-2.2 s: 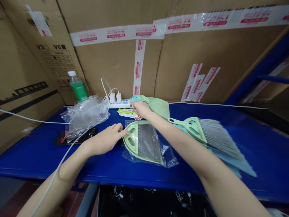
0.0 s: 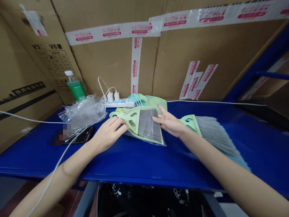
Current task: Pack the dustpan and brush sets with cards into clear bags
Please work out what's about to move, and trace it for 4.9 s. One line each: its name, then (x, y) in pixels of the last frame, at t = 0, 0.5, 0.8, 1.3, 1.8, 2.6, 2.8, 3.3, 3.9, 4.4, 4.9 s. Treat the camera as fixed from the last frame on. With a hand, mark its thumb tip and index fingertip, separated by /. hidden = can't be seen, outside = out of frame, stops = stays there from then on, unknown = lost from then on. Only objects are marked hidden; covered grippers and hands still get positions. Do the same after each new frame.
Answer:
green dustpan: (144, 126) (147, 126) (146, 128) (145, 129) (145, 130) (142, 136) (141, 137) (137, 134) (150, 103) (156, 103) (160, 105)
green hand brush: (139, 123) (142, 124) (141, 126) (139, 128) (139, 128) (137, 133) (138, 134) (141, 127) (183, 103) (201, 115) (196, 120)
clear plastic bag: (144, 127) (101, 118) (75, 109) (89, 111) (83, 106) (84, 112) (83, 112) stops
left hand: (119, 126)/(126, 130) (107, 119)/(109, 129) (83, 115)/(88, 118) (91, 119)/(96, 121) (87, 112)/(93, 108) (95, 120)/(99, 120) (99, 121)/(100, 118) (124, 134)/(129, 126) (134, 104)/(138, 97) (143, 97)/(149, 96) (151, 103)/(156, 104)
right hand: (151, 117)/(156, 104) (153, 116)/(161, 102) (151, 118)/(159, 104) (150, 119)/(156, 104) (150, 120)/(155, 105) (149, 129)/(151, 113) (151, 128)/(149, 113) (131, 147)/(136, 145) (169, 109)/(171, 115) (188, 114)/(192, 119) (185, 131)/(194, 132)

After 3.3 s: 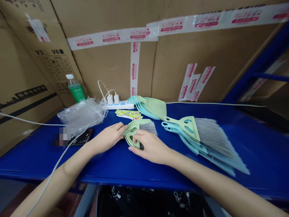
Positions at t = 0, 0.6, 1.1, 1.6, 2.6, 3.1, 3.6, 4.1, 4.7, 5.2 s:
green dustpan: (137, 136) (149, 105) (155, 105) (159, 107) stops
green hand brush: (140, 129) (179, 106) (198, 117) (194, 122) (195, 125) (185, 125) (177, 120) (177, 124) (182, 123) (180, 122)
stack of blue and green brushes: (200, 138) (200, 138) (200, 138) (200, 138) (198, 136) (188, 135) (177, 131) (183, 136) stops
left hand: (123, 136)/(128, 128) (133, 107)/(136, 100) (142, 99)/(148, 99) (149, 105)/(155, 106) (172, 134)/(176, 115) (163, 131)/(164, 123) (140, 145)/(139, 145) (136, 146)/(133, 146) stops
right hand: (130, 149)/(135, 147) (166, 111)/(169, 117) (185, 116)/(190, 121) (184, 132)/(192, 134) (192, 143)/(191, 133) (182, 141)/(180, 130) (172, 137)/(172, 124) (139, 130)/(137, 126) (166, 111)/(170, 109) (162, 112)/(163, 113)

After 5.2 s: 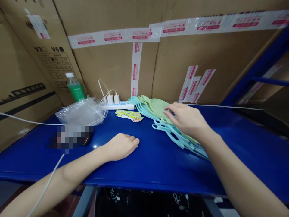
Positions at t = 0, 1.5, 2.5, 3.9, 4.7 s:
left hand: (137, 146)/(132, 148) (144, 158)/(142, 157) (143, 154)/(144, 151) stops
right hand: (163, 113)/(164, 115) (143, 140)/(140, 140) (142, 140)/(139, 137) (146, 139)/(138, 135) (145, 141)/(143, 143)

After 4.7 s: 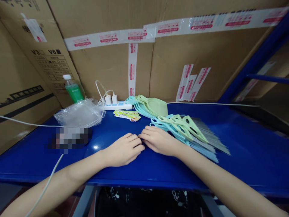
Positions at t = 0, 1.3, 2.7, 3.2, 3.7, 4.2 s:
green dustpan: (157, 107) (157, 107) (150, 102) (132, 134) (137, 143) (138, 148)
green hand brush: (182, 125) (182, 125) (184, 126) (177, 125) (168, 131) (145, 138)
left hand: (140, 152)/(141, 151) (140, 130)/(143, 132) (147, 112)/(146, 115) (120, 146)/(124, 148) (130, 158)/(133, 159) (118, 133)/(119, 135)
right hand: (143, 140)/(140, 142) (153, 128)/(147, 130) (167, 115)/(164, 115) (158, 120)/(156, 119) (144, 131)/(144, 128) (121, 142)/(124, 138)

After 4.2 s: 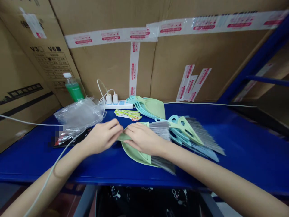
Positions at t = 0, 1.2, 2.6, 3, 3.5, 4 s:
green dustpan: (141, 148) (146, 145) (149, 147) (149, 145) (147, 146) (144, 151)
green hand brush: (147, 137) (141, 140) (142, 143) (140, 143) (139, 143) (138, 147)
left hand: (122, 133)/(121, 134) (122, 130)/(125, 135) (127, 134)/(130, 133) (127, 136)/(130, 135) (126, 135)/(128, 136) (120, 134)/(123, 138)
right hand: (124, 142)/(126, 137) (156, 126)/(151, 126) (136, 151)/(129, 132) (135, 150)/(131, 131) (134, 151)/(131, 132) (143, 136)/(136, 130)

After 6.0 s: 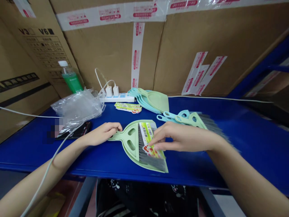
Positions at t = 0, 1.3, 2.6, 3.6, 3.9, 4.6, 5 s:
green dustpan: (144, 146) (144, 146) (149, 147) (150, 148) (150, 146) (153, 143) (150, 144)
green hand brush: (137, 142) (137, 142) (142, 143) (142, 143) (143, 142) (146, 138) (145, 137)
colorful printed card: (149, 140) (151, 145) (156, 147) (156, 148) (157, 146) (160, 143) (157, 144)
clear plastic bag: (79, 106) (79, 106) (79, 106) (76, 106) (85, 109) (99, 122) (98, 125)
left hand: (118, 129)/(120, 135) (118, 129)/(120, 135) (123, 130)/(127, 134) (92, 115)/(97, 112) (101, 119)/(106, 120) (106, 140)/(109, 146) (116, 140)/(113, 147)
right hand: (152, 148)/(151, 151) (153, 120)/(147, 118) (156, 120)/(155, 125) (154, 122)/(147, 124) (155, 122)/(147, 123) (164, 122)/(153, 122) (164, 123)/(153, 123)

